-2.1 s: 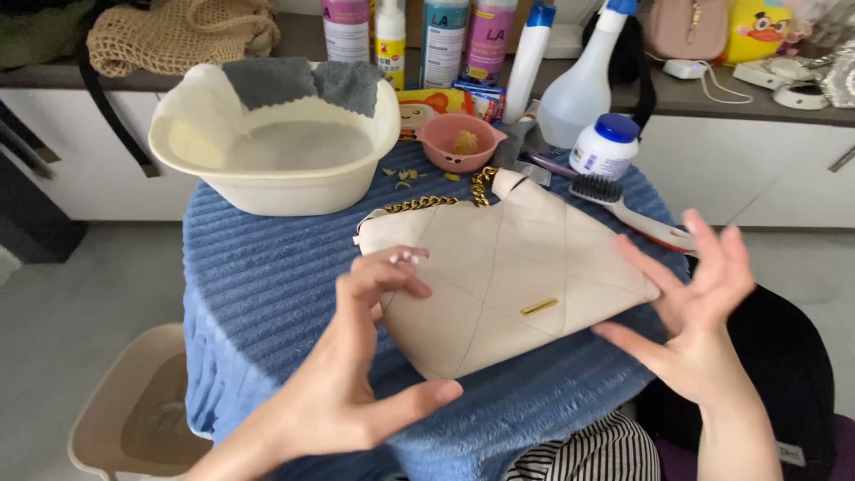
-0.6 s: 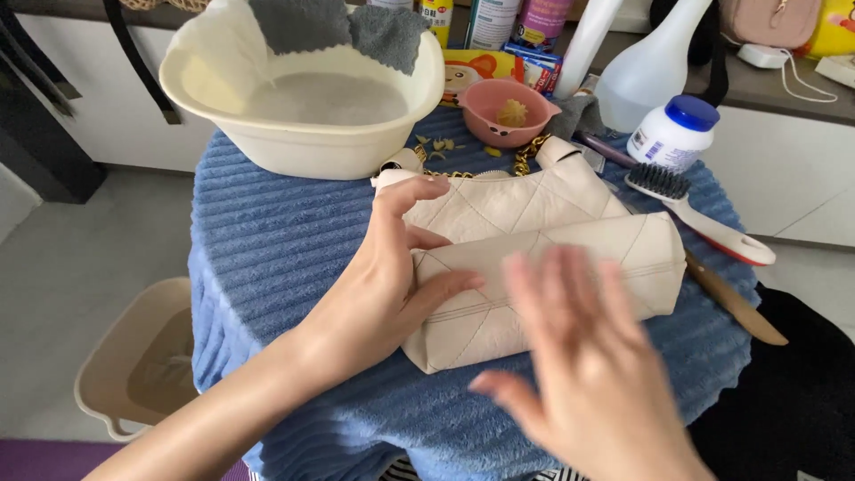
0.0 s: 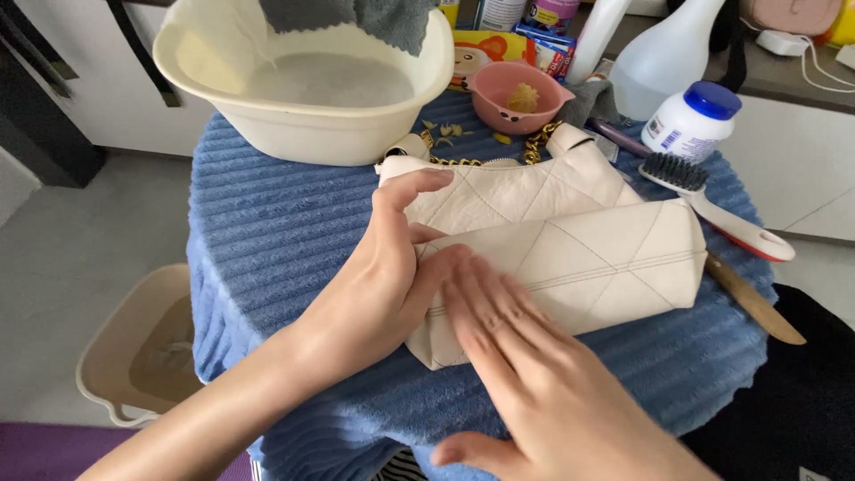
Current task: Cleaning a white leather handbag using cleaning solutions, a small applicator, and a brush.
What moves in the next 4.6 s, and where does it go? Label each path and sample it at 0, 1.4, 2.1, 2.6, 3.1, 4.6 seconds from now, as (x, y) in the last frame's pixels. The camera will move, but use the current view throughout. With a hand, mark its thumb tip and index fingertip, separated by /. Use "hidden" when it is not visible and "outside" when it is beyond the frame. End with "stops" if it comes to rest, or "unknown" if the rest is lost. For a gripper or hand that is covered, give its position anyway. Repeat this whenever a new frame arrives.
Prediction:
left hand: (446, 246)/(438, 186) (448, 250)/(441, 199) (446, 253)/(446, 199) (448, 263)/(454, 211) stops
right hand: (423, 462)/(447, 289) (553, 314)/(594, 237) (579, 281)/(617, 230) (469, 333)/(478, 293) (510, 323)/(509, 289) (514, 421)/(519, 308)

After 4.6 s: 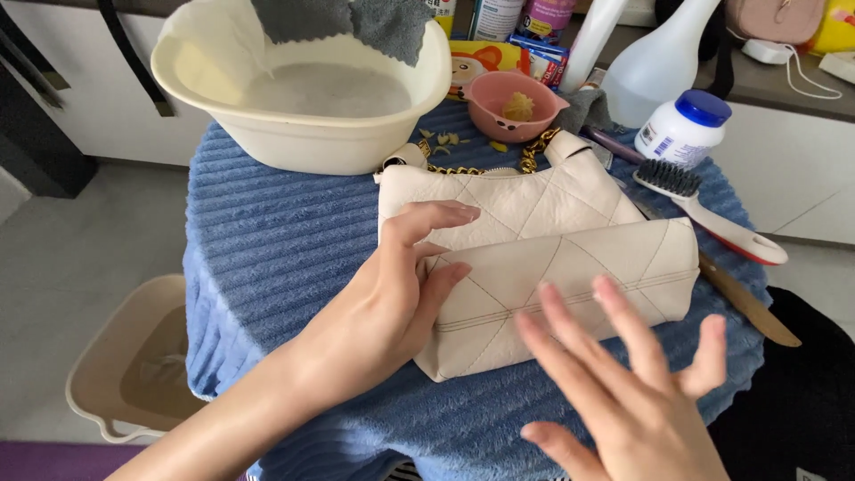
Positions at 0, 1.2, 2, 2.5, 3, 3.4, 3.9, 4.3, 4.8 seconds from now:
right hand: (519, 428)/(521, 314) (543, 381)/(604, 300) (563, 360)/(641, 290) (539, 421)/(559, 318) (511, 451)/(535, 328) (503, 473)/(529, 347) (484, 446)/(538, 325) (556, 344)/(656, 295) (570, 312)/(669, 268)

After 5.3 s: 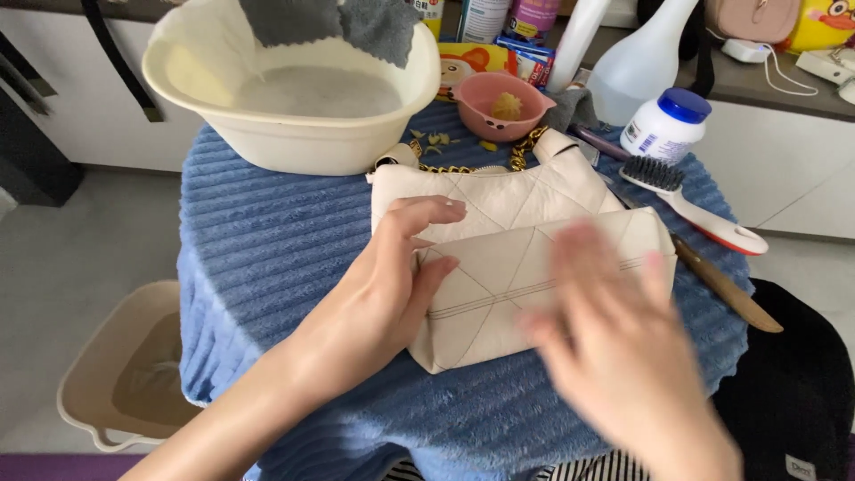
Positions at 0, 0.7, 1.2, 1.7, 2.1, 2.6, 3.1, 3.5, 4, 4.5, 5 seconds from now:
white quilted leather handbag with gold chain: (521, 254) (571, 295) (591, 232) (789, 169) (760, 189) (692, 107) (560, 288) (554, 291) (556, 339) (546, 345) (544, 350)
left hand: (441, 263)/(447, 216) (473, 244)/(466, 158) (549, 134)/(557, 64) (563, 115)/(537, 18) (709, 411)/(686, 210) (571, 233)/(608, 192) (456, 368)/(492, 327) (564, 334)/(597, 241) (527, 469)/(602, 403) (431, 431)/(594, 479) (479, 472)/(588, 417)
right hand: (519, 315)/(549, 234) (659, 281)/(676, 254) (674, 181)/(710, 248) outside (849, 190)/(716, 135) (747, 84)/(632, 40) (762, 334)/(683, 354) (554, 369)/(616, 311) (607, 419)/(604, 388) (639, 464)/(600, 372) outside/(483, 409)

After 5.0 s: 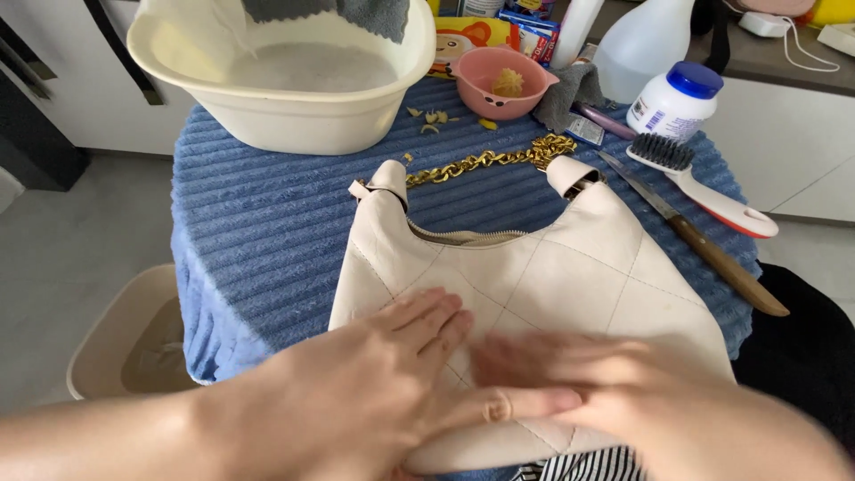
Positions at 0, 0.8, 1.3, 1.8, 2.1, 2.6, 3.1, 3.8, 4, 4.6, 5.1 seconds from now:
white quilted leather handbag with gold chain: (532, 331) (524, 333) (518, 336) (520, 336) (517, 338) (518, 341) (515, 336) (514, 327) (512, 331) (523, 328) (513, 324)
left hand: (463, 452)/(572, 398) (463, 462)/(550, 432) outside/(468, 310) outside/(560, 323) (482, 406)/(505, 306) (541, 419)/(552, 298) (443, 368)/(418, 243) (464, 356)/(424, 215) (464, 394)/(409, 220) (470, 375)/(462, 386) (368, 424)/(416, 370)
right hand: outside/(470, 390) (522, 479)/(464, 349) outside/(470, 329) (585, 381)/(565, 268) (580, 393)/(563, 265) (530, 428)/(530, 278) (580, 339)/(563, 250) (540, 313)/(530, 220) (541, 304)/(570, 214) (519, 429)/(476, 333) (602, 450)/(576, 323)

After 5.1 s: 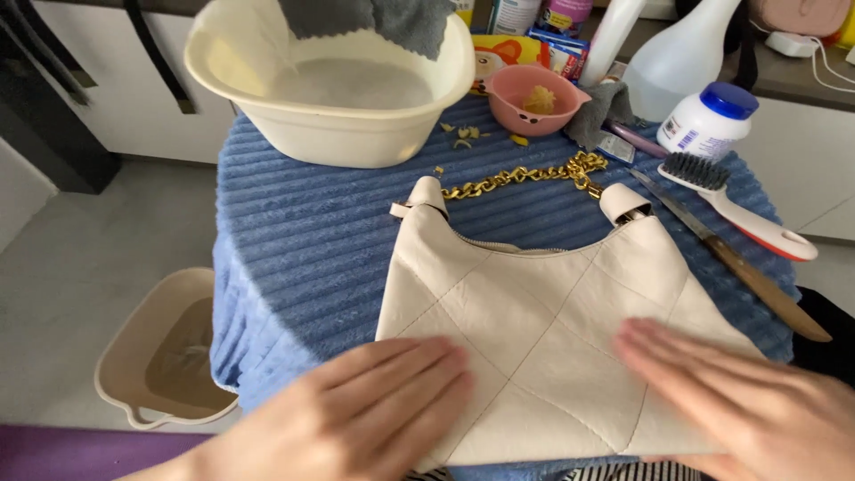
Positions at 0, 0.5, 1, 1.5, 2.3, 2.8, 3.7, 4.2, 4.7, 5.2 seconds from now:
white quilted leather handbag with gold chain: (558, 341) (573, 330) (564, 336) (556, 327) (559, 309) (569, 287) (558, 273) (553, 270) (560, 272) (578, 280)
left hand: (424, 437)/(468, 384) (503, 387)/(477, 413) (539, 472)/(537, 398) (455, 419)/(461, 316) (522, 352)/(445, 191) (454, 361)/(457, 301) (460, 278)/(438, 180) (448, 249)/(437, 180) (514, 197)/(460, 171) (455, 205)/(452, 196)
right hand: (643, 473)/(621, 343) (623, 409)/(604, 366) (646, 457)/(645, 341) (642, 430)/(604, 316) (650, 379)/(632, 317) (693, 370)/(716, 269) (810, 280)/(640, 249) (696, 277)/(699, 242) (583, 180)/(591, 144) (622, 130)/(625, 123)

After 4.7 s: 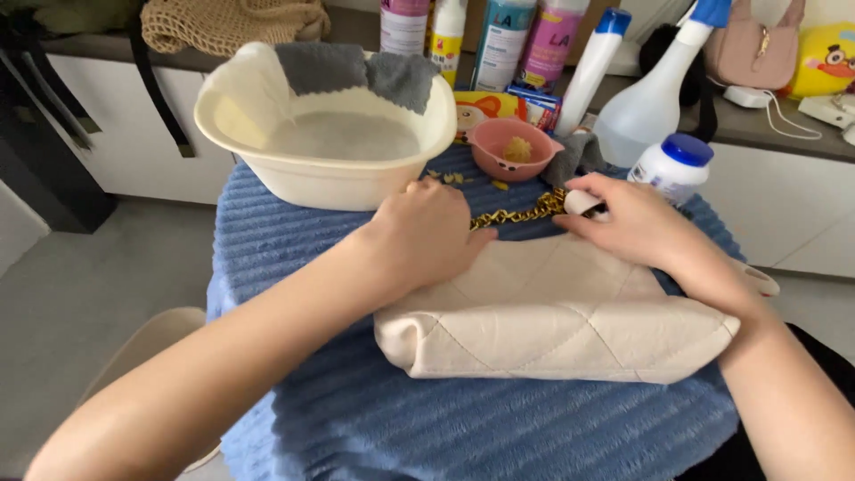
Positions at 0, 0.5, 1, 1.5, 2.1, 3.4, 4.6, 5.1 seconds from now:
white quilted leather handbag with gold chain: (541, 305) (557, 312) (549, 317) (556, 328) (553, 347) (567, 318) (566, 324) (564, 327)
left hand: (495, 234)/(445, 211) (440, 242)/(438, 234) (444, 247)/(446, 221) (480, 199)/(500, 175) (551, 192)/(520, 219) (550, 123)/(534, 149) (516, 162)/(543, 147) (542, 170)/(551, 146)
right hand: (558, 218)/(565, 186) (590, 174)/(593, 168) (591, 201)/(583, 184) (640, 138)/(607, 187) (606, 206)/(596, 208) (655, 136)/(622, 158) (612, 205)/(606, 168) (603, 175)/(636, 182)

